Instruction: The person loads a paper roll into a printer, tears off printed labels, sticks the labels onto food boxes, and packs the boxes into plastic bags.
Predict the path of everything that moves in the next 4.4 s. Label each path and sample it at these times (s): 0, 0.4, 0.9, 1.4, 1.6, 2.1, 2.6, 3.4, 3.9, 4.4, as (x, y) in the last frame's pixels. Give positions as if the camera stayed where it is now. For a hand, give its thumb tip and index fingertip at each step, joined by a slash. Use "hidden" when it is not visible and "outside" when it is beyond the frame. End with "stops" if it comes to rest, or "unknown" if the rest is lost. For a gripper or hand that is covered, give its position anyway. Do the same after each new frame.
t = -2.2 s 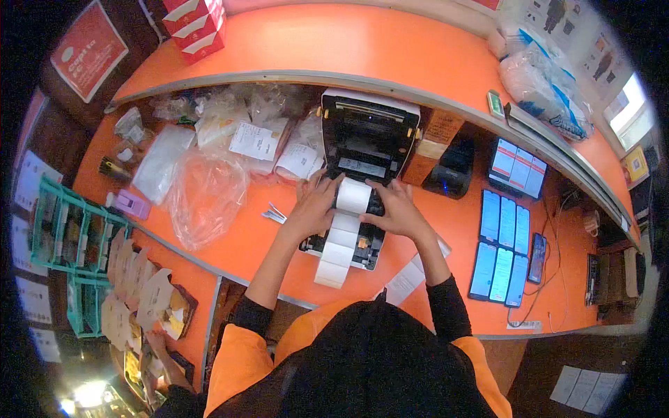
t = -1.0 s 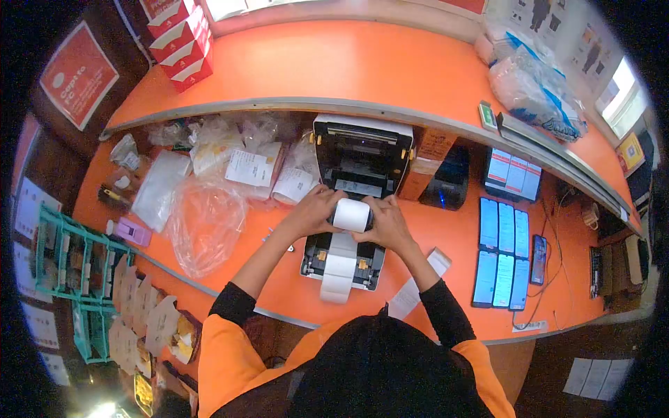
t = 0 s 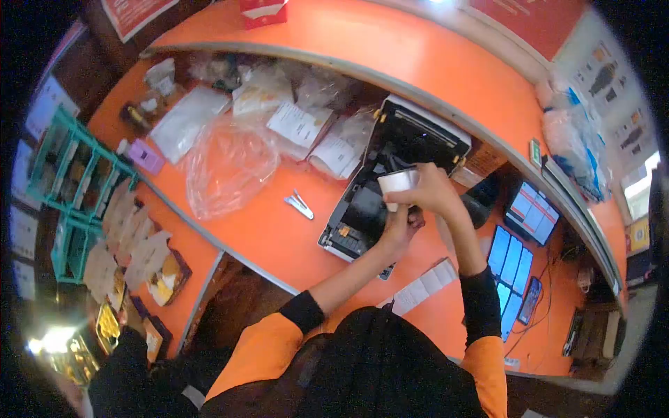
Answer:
white label paper roll: (397, 186) (377, 186) (377, 193) (377, 196) (378, 194) (379, 196) (379, 199) (378, 202) (381, 202) (386, 205)
left hand: (403, 192)/(414, 205) (395, 208)/(402, 200) (397, 211)/(406, 199) (404, 216)/(406, 212) (399, 214)/(404, 212) (403, 215)/(403, 220) (404, 215)/(405, 219) (407, 218)/(407, 225) (349, 205)/(367, 211) (367, 241)/(368, 231)
right hand: (390, 198)/(408, 181) (376, 204)/(387, 178) (380, 209)/(388, 182) (382, 213)/(387, 185) (382, 212)/(386, 183) (379, 213)/(380, 176) (381, 214)/(375, 180) (377, 221)/(375, 181) (390, 227)/(389, 207) (374, 253)/(383, 233)

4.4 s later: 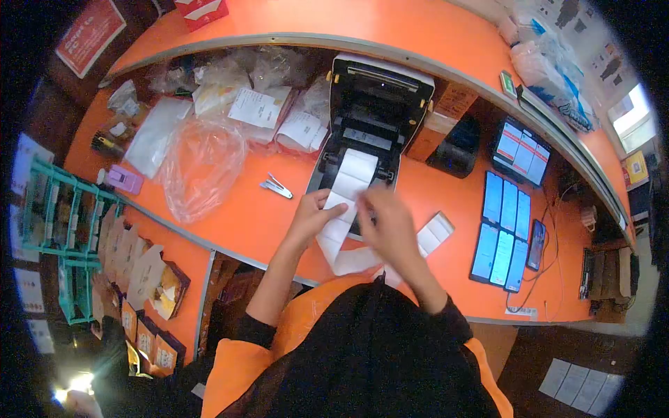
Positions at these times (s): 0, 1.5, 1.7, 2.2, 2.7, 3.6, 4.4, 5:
left hand: (347, 207)/(346, 198) (328, 279)/(328, 270) (322, 281)/(320, 269) (324, 272)/(316, 249) (325, 263)/(330, 236) (330, 243)/(333, 222) (334, 240)/(332, 216) (335, 240)/(336, 218)
right hand: (354, 217)/(360, 195) (341, 177)/(356, 149) (343, 176)/(360, 146) (343, 169)/(359, 152) (344, 179)/(352, 153) (346, 174)/(359, 142) (346, 187)/(356, 153) (348, 174)/(357, 148)

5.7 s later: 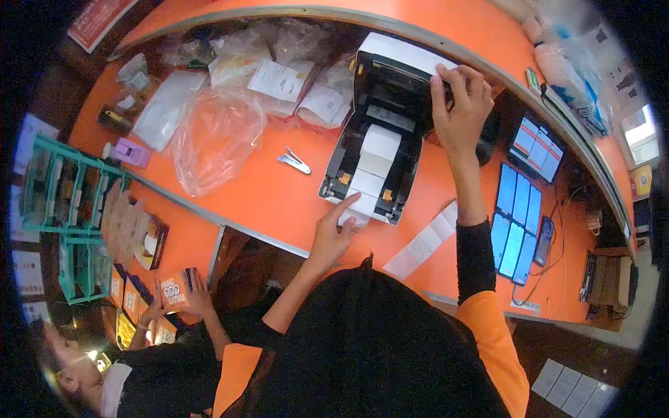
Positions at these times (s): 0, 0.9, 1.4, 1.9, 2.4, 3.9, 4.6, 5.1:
white label printer with hinged lid: (380, 140) (380, 136) (380, 136) (380, 136) (380, 136) (381, 139) (377, 155) (379, 155)
left hand: (352, 218)/(356, 194) (361, 209)/(359, 194) (360, 214)/(367, 191) (361, 215)/(373, 190) (359, 215)/(367, 192) (370, 217)/(370, 188) (338, 182)/(326, 149) (337, 184)/(328, 153)
right hand: (433, 81)/(441, 71) (394, 195)/(367, 176) (383, 190)/(346, 180) (384, 192)/(358, 184) (381, 190)/(364, 185) (430, 79)/(432, 64) (380, 220)/(384, 193) (367, 221)/(383, 192)

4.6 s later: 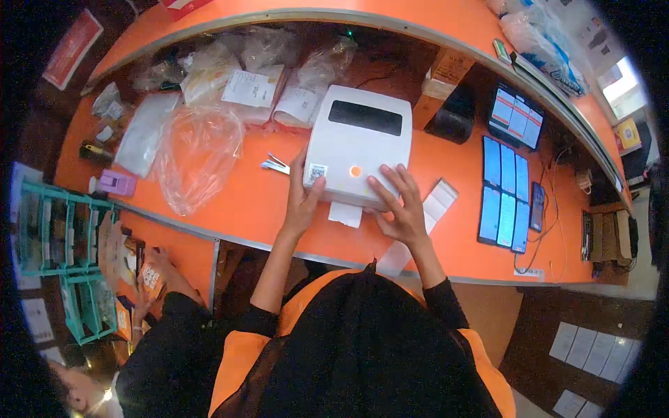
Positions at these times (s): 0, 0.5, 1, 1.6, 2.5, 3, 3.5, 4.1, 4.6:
white label printer with hinged lid: (358, 146) (360, 146) (357, 147) (373, 112) stops
long loose strip of label paper: (430, 212) (430, 212) (430, 212) (431, 227) (472, 224) (463, 172) (436, 181) (474, 198) (468, 171)
left hand: (323, 178)/(307, 148) (322, 180)/(309, 151) (318, 187)/(303, 166) (334, 139)/(321, 127) (471, 189)/(472, 194) (433, 233)/(439, 214) (430, 261)/(437, 241) (444, 154)/(452, 161) (451, 173)/(452, 154)
right hand: (370, 210)/(370, 182) (357, 212)/(368, 181) (381, 212)/(398, 181) (438, 194)/(451, 174) (468, 203)/(462, 192) (472, 149)/(482, 138) (431, 161)/(445, 146) (477, 207)/(492, 184) (457, 184)/(460, 157)

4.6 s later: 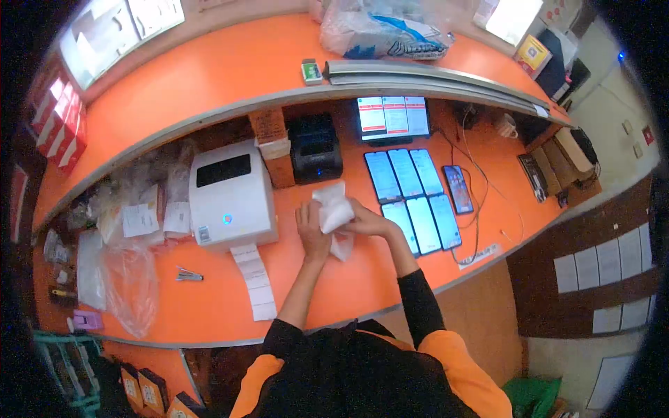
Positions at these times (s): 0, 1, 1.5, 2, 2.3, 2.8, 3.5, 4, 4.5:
long loose strip of label paper: (334, 214) (345, 209) (321, 209) (323, 213) (341, 203) (358, 239) (527, 399) outside outside
short strip of test labels: (256, 282) (256, 282) (261, 283) (375, 264) (330, 237) (344, 261) (513, 401) outside outside
left hand: (330, 218)/(320, 201) (345, 220)/(314, 196) (242, 258)/(245, 263) (370, 260)/(364, 257) (317, 213)/(303, 207) (322, 231)/(336, 213) (522, 403)/(523, 393) outside (548, 404)/(544, 405)
right hand: (343, 224)/(337, 195) (362, 127)/(372, 106) (342, 188)/(339, 179) (356, 178)/(355, 170) (366, 230)/(360, 189) (354, 267)/(346, 218) (529, 395)/(532, 395) outside outside

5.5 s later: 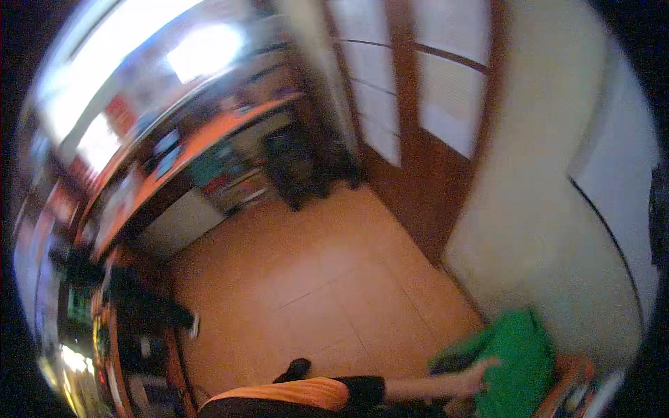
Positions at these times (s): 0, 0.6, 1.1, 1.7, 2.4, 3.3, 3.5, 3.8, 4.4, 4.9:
long strip of printed order labels: hidden (127, 204) (127, 204) (124, 209) (120, 207) (114, 206) stops
small white printed sticker: hidden hidden hidden hidden hidden (112, 199) (110, 200) (109, 200) (108, 218) (107, 197)
left hand: (493, 376)/(498, 361) (193, 265)/(203, 265) (141, 249)/(146, 248) (115, 223)/(118, 224) (119, 218)/(122, 217) (117, 213)/(119, 210) stops
right hand: (456, 372)/(464, 373) (243, 249)/(250, 244) (177, 206)/(179, 204) (123, 219)/(126, 206) (119, 215)/(119, 212) (114, 210)/(112, 199) (113, 208)/(109, 201) (111, 208)/(106, 201) (110, 220)/(108, 214) (112, 205)/(108, 193)

